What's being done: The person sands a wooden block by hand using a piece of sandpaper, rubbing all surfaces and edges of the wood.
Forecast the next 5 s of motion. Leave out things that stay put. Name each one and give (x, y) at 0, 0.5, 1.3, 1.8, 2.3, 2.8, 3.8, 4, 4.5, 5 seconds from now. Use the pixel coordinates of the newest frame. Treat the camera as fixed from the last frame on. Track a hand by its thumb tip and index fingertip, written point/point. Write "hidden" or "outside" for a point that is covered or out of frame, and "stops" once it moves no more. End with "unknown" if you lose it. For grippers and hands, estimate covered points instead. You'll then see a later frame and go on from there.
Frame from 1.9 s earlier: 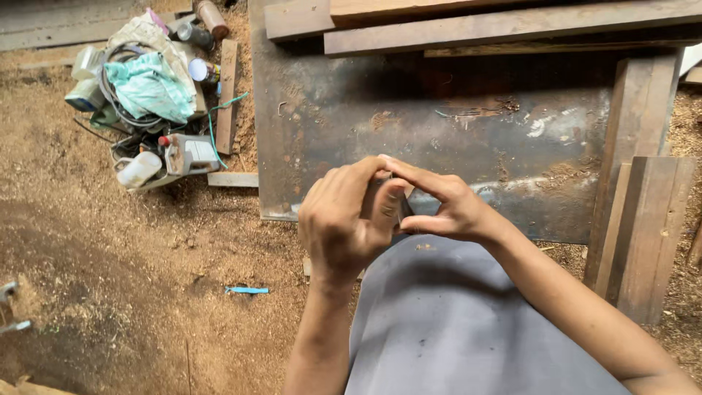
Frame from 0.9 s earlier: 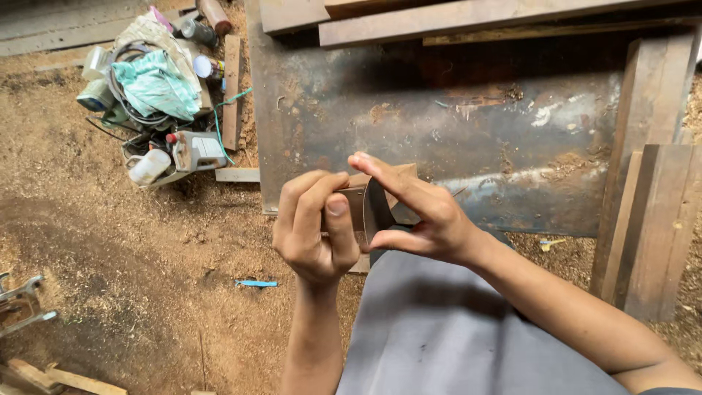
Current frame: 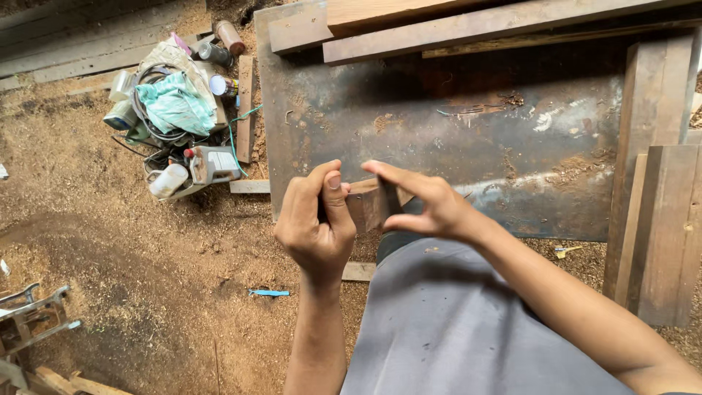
long reddish-brown wooden block: (365, 203) (359, 204) (333, 221) (329, 223) (342, 217) (342, 219) hidden hidden (353, 240) (358, 258)
dark piece of sandpaper: (388, 197) (389, 193) (377, 205) (376, 211) (376, 204) (380, 205) (367, 224) (371, 220) (380, 225) (381, 244)
left hand: (332, 170)/(333, 163) (334, 169)/(330, 171) (337, 185)/(327, 184) (338, 183)/(329, 182) (338, 174)/(333, 174) (327, 179)/(330, 172) (321, 187)/(320, 180) (318, 186)/(319, 179) (332, 196)/(334, 193) (328, 206)/(331, 198)
right hand: (387, 227)/(374, 161) (388, 218)/(374, 164) (376, 233)/(372, 172) (375, 239)/(373, 180) (367, 232)/(369, 168) (380, 234)/(369, 168) (369, 241)/(363, 173) (366, 243)/(369, 177) (375, 252)/(367, 183) (384, 272)/(367, 202)

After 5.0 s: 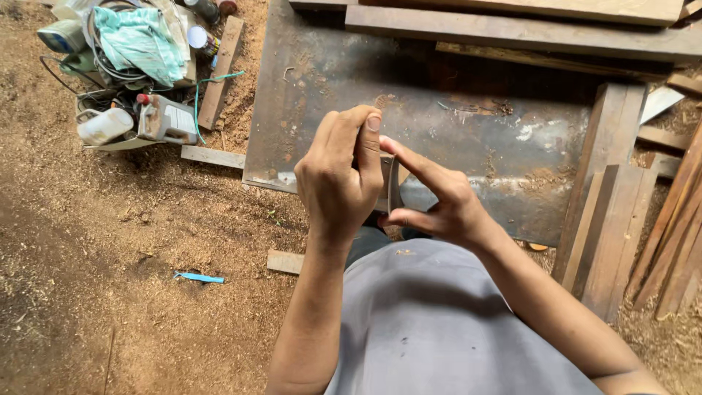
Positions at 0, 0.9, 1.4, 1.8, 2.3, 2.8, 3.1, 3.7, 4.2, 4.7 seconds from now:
long reddish-brown wooden block: (385, 181) hidden hidden hidden hidden (414, 133) (397, 147) (395, 149) (410, 147) (424, 142)
dark piece of sandpaper: (394, 187) hidden hidden (427, 169) (444, 154) (466, 136) (444, 143) (418, 156) (449, 151) (470, 134)
left hand: (370, 118)/(372, 112) (413, 128)/(412, 122) (428, 112)/(422, 111) (440, 83)/(431, 92) (456, 88)/(433, 109) (431, 162)/(402, 79) (429, 172)/(411, 124) (423, 169)/(418, 127) (432, 177)/(423, 132) (426, 173)/(420, 127)
right hand: (387, 220)/(392, 139) (406, 203)/(412, 136) (412, 201)/(419, 138) (421, 182)/(431, 113) (426, 181)/(435, 119) (444, 179)/(473, 96) (427, 181)/(433, 95) (412, 189)/(404, 109) (439, 193)/(424, 110) (464, 170)/(469, 92)

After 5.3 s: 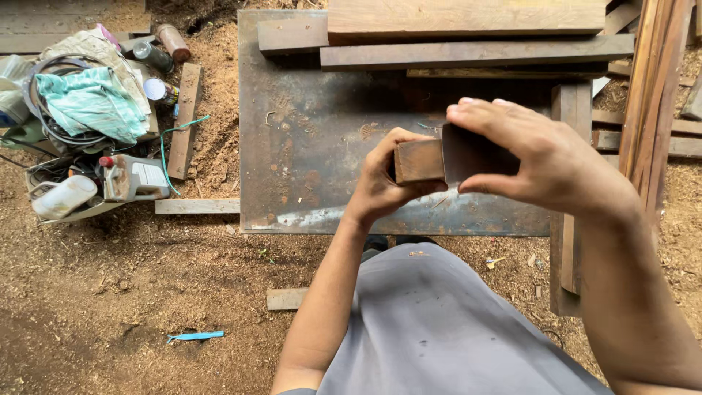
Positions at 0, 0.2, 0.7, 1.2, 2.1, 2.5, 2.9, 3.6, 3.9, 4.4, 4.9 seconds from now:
long reddish-brown wooden block: (420, 160) (408, 165) (419, 163) (415, 169) (424, 172) (444, 193) (443, 192) (428, 193) (423, 193) (428, 193) (439, 196)
dark piece of sandpaper: (472, 155) (440, 169) (460, 169) (460, 154) (475, 169) (532, 193) (505, 191) (449, 201) (431, 205) (446, 199) (455, 196)
left hand: (444, 188)/(429, 145) (442, 184)/(427, 147) (438, 187)/(429, 147) (440, 198)/(427, 153) (432, 196)/(414, 164) (446, 213)/(431, 181) (449, 212)/(435, 181) (436, 204)/(431, 180) (438, 205)/(428, 181) (440, 203)/(433, 180) (449, 199)/(449, 183)
right hand: (462, 192)/(450, 111) (434, 202)/(421, 128) (449, 197)/(447, 124) (457, 196)/(433, 119) (461, 208)/(456, 132) (519, 235)/(514, 159) (490, 231)/(483, 156) (448, 203)/(442, 172) (440, 215)/(434, 171) (446, 221)/(439, 170) (459, 218)/(462, 172)

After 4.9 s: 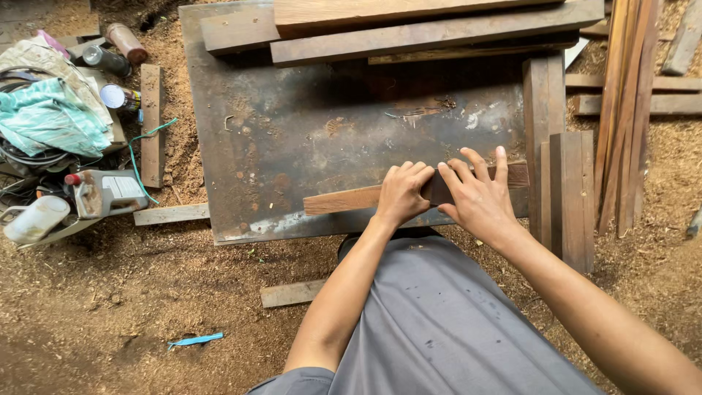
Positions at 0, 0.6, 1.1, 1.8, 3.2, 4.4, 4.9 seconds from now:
long reddish-brown wooden block: (422, 189) (378, 202) (382, 197) (384, 195) (373, 192) stops
dark piece of sandpaper: (438, 189) (425, 197) (416, 191) (393, 193) (354, 195) (293, 205) (304, 205)
left hand: (433, 191)/(432, 175) (405, 201)/(412, 186) (401, 209)/(403, 175) (383, 211)/(378, 172) (328, 217)/(326, 189) (292, 217)/(278, 191) (291, 222)/(281, 197)
right hand: (444, 211)/(444, 165) (423, 215)/(423, 179) (421, 206)/(415, 173) (402, 208)/(394, 180) (354, 211)/(347, 178) (301, 219)/(290, 189) (310, 218)/(303, 192)

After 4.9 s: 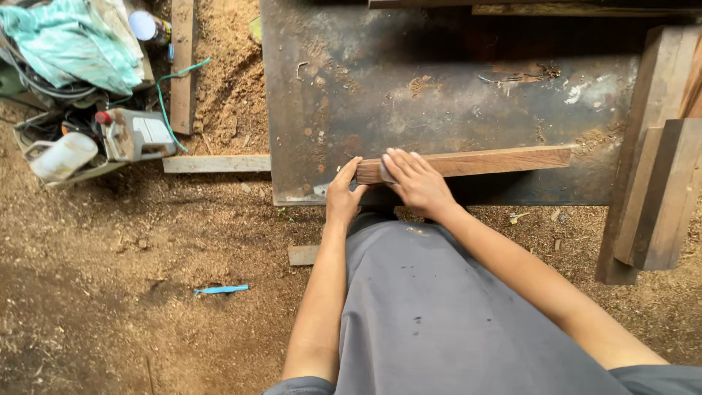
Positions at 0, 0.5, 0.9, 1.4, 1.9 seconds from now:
long reddish-brown wooden block: (464, 163) (474, 168) (478, 165) (479, 161) (474, 164)
dark piece of sandpaper: (388, 171) (430, 164) (442, 151) (423, 149) (419, 158)
left hand: (366, 185)/(359, 157) (389, 193)/(375, 157) (398, 184)/(400, 159) (395, 181)/(402, 158) (402, 185)/(380, 142)
right hand: (393, 186)/(389, 156) (419, 172)/(419, 156) (426, 162)/(428, 147) (418, 156)/(419, 149) (421, 162)/(421, 160)

